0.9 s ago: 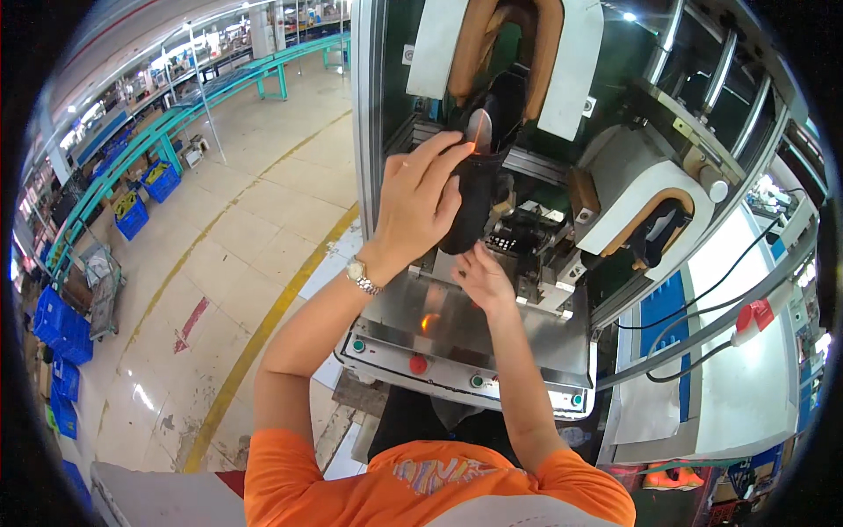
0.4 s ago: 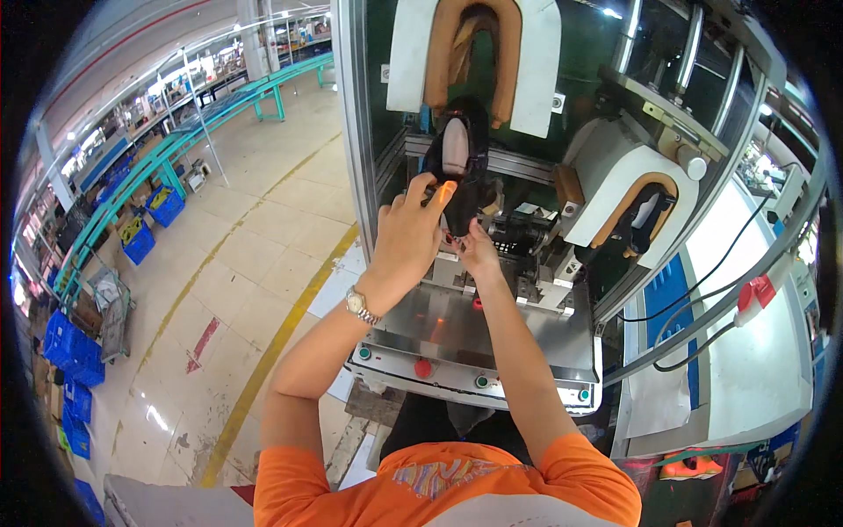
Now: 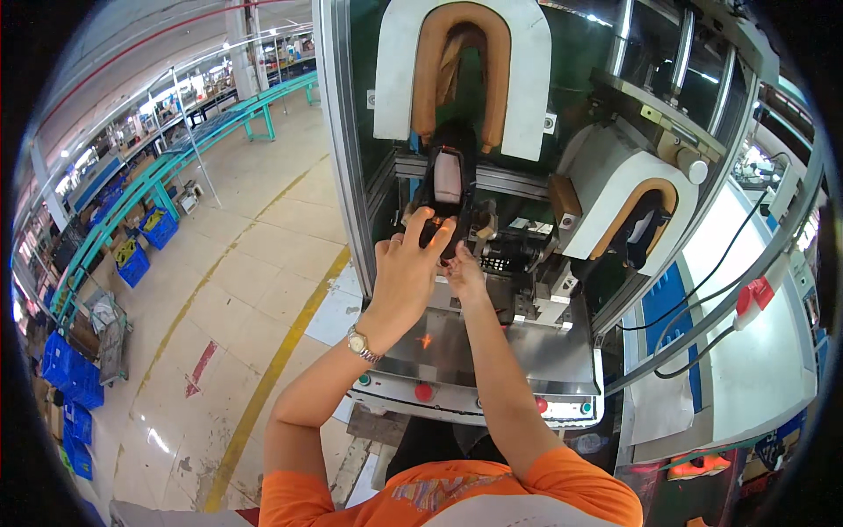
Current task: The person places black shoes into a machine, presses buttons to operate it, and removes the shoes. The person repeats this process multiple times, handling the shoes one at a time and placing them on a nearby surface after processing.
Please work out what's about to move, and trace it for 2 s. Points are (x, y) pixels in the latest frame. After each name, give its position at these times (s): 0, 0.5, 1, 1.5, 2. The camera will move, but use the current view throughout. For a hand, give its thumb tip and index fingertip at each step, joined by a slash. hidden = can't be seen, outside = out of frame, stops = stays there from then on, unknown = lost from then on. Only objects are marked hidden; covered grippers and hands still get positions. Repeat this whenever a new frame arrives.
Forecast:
black shoe upper: (637, 235) (637, 235) (637, 235) (650, 277) (619, 420)
left hand: (420, 263)/(447, 223) (429, 270)/(445, 230) (361, 342)/(348, 320) (371, 368)/(352, 344) (611, 445)/(605, 396)
right hand: (460, 239)/(458, 246) (461, 241)/(461, 249) (584, 341)/(581, 339) (677, 290)/(685, 278) (625, 426)/(641, 402)

